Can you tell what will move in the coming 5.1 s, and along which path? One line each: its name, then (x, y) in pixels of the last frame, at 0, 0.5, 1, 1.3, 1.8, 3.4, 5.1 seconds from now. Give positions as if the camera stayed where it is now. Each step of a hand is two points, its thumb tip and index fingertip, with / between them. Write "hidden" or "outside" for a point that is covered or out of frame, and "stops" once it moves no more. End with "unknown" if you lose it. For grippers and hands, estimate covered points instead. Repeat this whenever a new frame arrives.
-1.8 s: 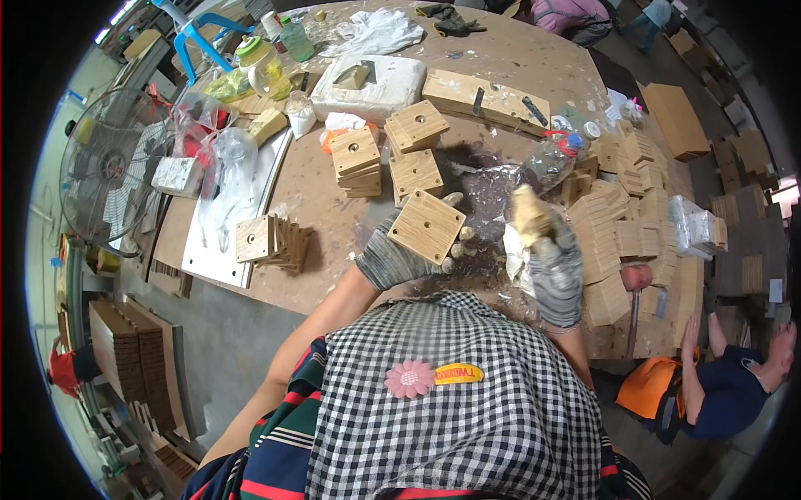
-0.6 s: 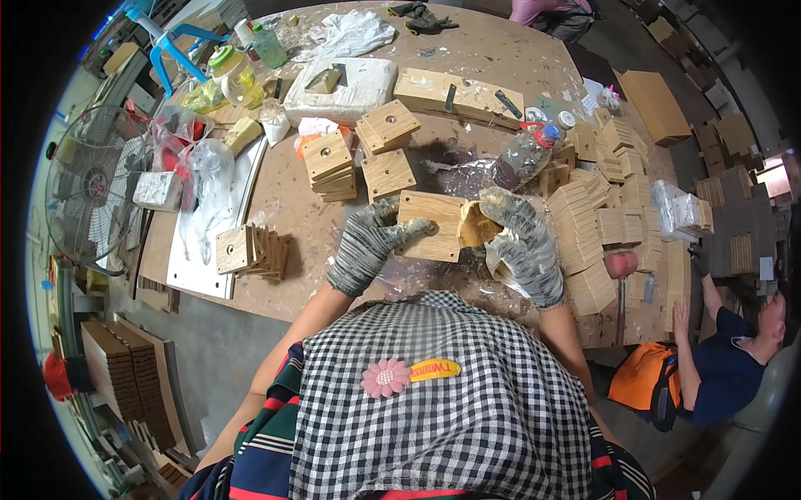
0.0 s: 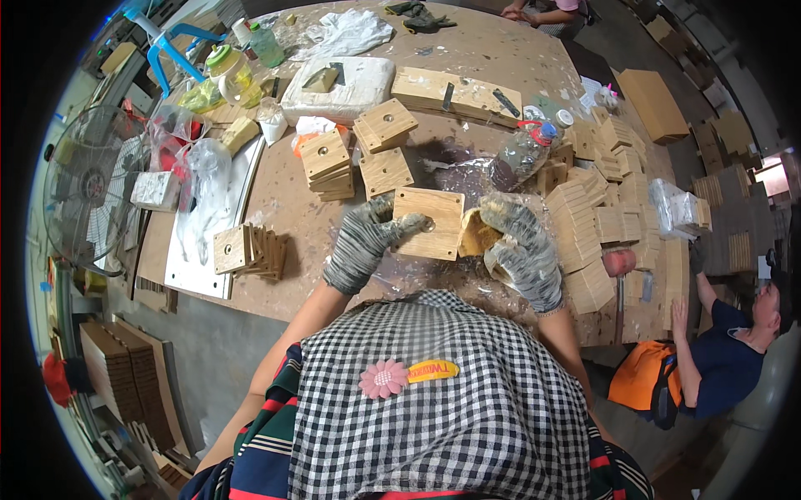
square wooden block with holes: (428, 224) (419, 209) (417, 210) (409, 198) (412, 197) (425, 217) (423, 243)
folded yellow sandpaper: (474, 234) (467, 260) (460, 247) (457, 250) (445, 234) (477, 205) (427, 214)
left hand: (421, 224)/(418, 215) (413, 211)/(413, 206) (409, 210)/(408, 207) (407, 202)/(400, 198) (412, 202)/(401, 196) (420, 232)/(422, 214) (406, 220)/(433, 214)
right hand: (492, 247)/(488, 213) (484, 268)/(475, 239) (479, 257)/(469, 228) (475, 267)/(467, 236) (463, 258)/(454, 226) (484, 234)/(485, 201) (447, 246)/(440, 209)

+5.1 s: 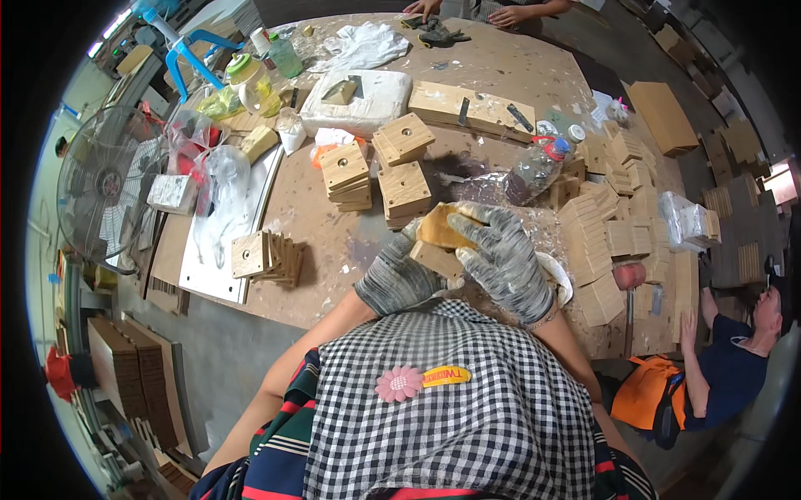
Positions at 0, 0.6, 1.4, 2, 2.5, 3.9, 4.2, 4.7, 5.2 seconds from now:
square wooden block with holes: (439, 254) (446, 249) (416, 239) (445, 250) (448, 269) (428, 248) (428, 236) (431, 233) (440, 240)
folded yellow sandpaper: (443, 226) (461, 216) (458, 290) (458, 290) (458, 290) (458, 290) (458, 290) (450, 290) (472, 268)
stained white rag: (556, 278) (556, 278) (525, 260) (546, 230) (490, 234) (536, 241) (552, 274) stops
left hand: (423, 232)/(449, 227) (415, 225)/(448, 229) (379, 214)/(425, 217) (417, 225)/(443, 232) (433, 237)/(452, 241) (393, 217)/(429, 221) (390, 213)/(426, 214) (399, 221)/(434, 216) (411, 219)/(436, 217)
right hand: (463, 257)/(456, 222) (479, 244)/(474, 211) (480, 272)/(507, 239) (528, 243)/(545, 229) (481, 238)/(482, 225) (514, 253)/(522, 242) (482, 283)/(500, 256) (453, 304)/(446, 280) (468, 275)/(478, 249)

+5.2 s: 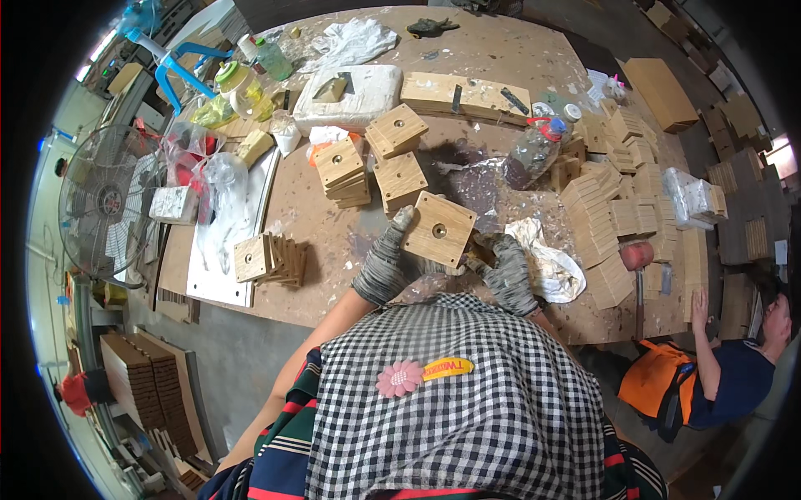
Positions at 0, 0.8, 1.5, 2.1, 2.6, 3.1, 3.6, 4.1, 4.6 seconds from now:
square wooden block with holes: (439, 230) (440, 229) (432, 224) (422, 221) (449, 228) (455, 235) (450, 244) (446, 235) (444, 239)
folded yellow sandpaper: (473, 256) (504, 211) (462, 216) (480, 258) (471, 279) stops
left hand: (407, 211)/(434, 207) (416, 216)/(436, 205) (437, 234)/(434, 197) (380, 206)/(422, 198) (456, 251)/(434, 193) (439, 239)/(426, 207) (419, 221)/(430, 221) (417, 226)/(421, 221) (391, 214)/(392, 205)
right hand: (472, 264)/(480, 237) (504, 234)/(512, 212) (465, 245)/(475, 212) (478, 269)/(484, 249) (469, 266)/(465, 246) (484, 254)/(481, 237) (485, 252)/(481, 239) (479, 287)/(476, 242) (474, 267)/(473, 242)

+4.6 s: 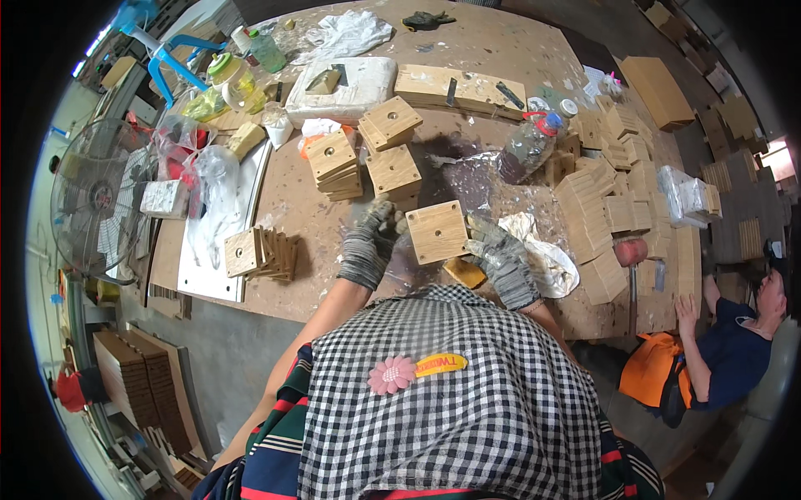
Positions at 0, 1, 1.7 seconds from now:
square wooden block with holes: (438, 232) (287, 217) (244, 241)
left hand: (384, 206)/(385, 197) (311, 230)/(270, 210) (254, 230)/(221, 225)
right hand: (467, 260)/(467, 236) (484, 230)/(475, 215) (511, 231)/(505, 218)

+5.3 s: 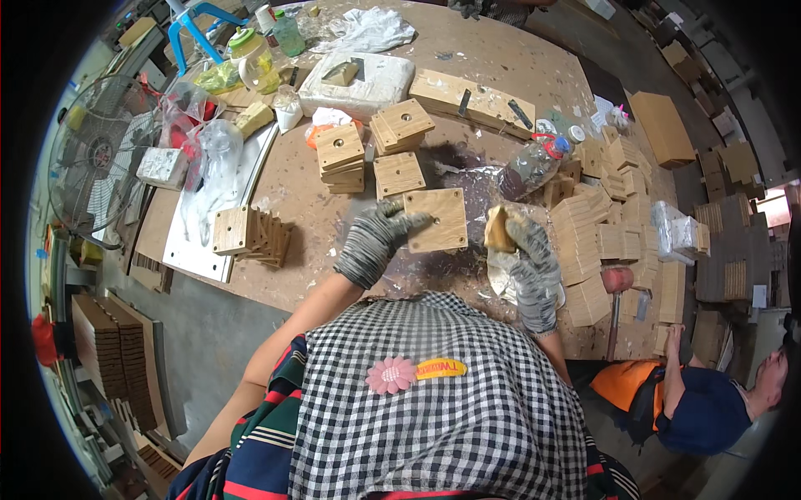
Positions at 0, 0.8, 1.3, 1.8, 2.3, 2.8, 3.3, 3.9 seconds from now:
square wooden block with holes: (436, 220) (443, 228) (450, 247) (442, 245) (432, 224) (434, 222) (426, 227) (426, 220)
folded yellow sandpaper: (499, 230) (492, 217) (474, 205) (448, 209) (422, 253) (509, 212) (485, 225) (459, 254)
left hand: (424, 228)/(422, 216) (435, 230)/(427, 210) (421, 214)/(458, 217) (418, 210)/(458, 220) (414, 206)/(451, 214) (449, 257)/(423, 181) (415, 215)/(415, 210) (411, 225)/(411, 202)
right hand: (496, 262)/(504, 230) (495, 242)/(499, 211) (482, 234)/(486, 195) (465, 236)/(463, 203) (441, 277)/(426, 252) (512, 247)/(519, 208) (493, 249)/(495, 219) (473, 271)/(465, 249)

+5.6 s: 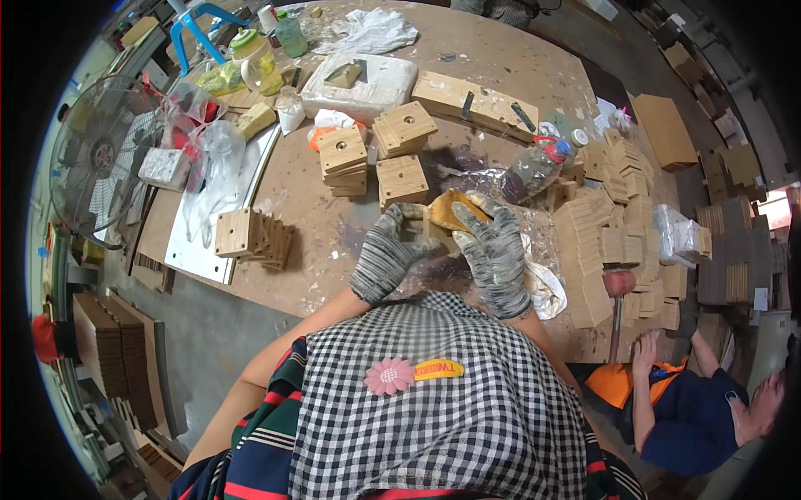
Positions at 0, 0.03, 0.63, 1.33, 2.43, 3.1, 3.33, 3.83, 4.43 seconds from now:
square wooden block with holes: (427, 230) (427, 230) (428, 232) (421, 222) (392, 229) (238, 229) stops
folded yellow sandpaper: (454, 210) (457, 209) (489, 210) (421, 240) (510, 224) (501, 227) (503, 229) (476, 245) (465, 249)
left hand: (437, 244)/(421, 214) (437, 245)/(421, 215) (399, 197)/(453, 206) (402, 206)/(437, 209) (380, 246)/(372, 208) (216, 224)/(210, 221) (224, 203)/(220, 196) (402, 188)/(382, 149) (402, 207)/(379, 159)
right hand: (459, 237)/(458, 207) (464, 235)/(464, 206) (490, 226)/(489, 201) (438, 270)/(423, 245) (508, 247)/(513, 218) (500, 246)/(508, 221) (500, 248)/(504, 224) (477, 268)/(481, 242) (472, 273)/(474, 239)

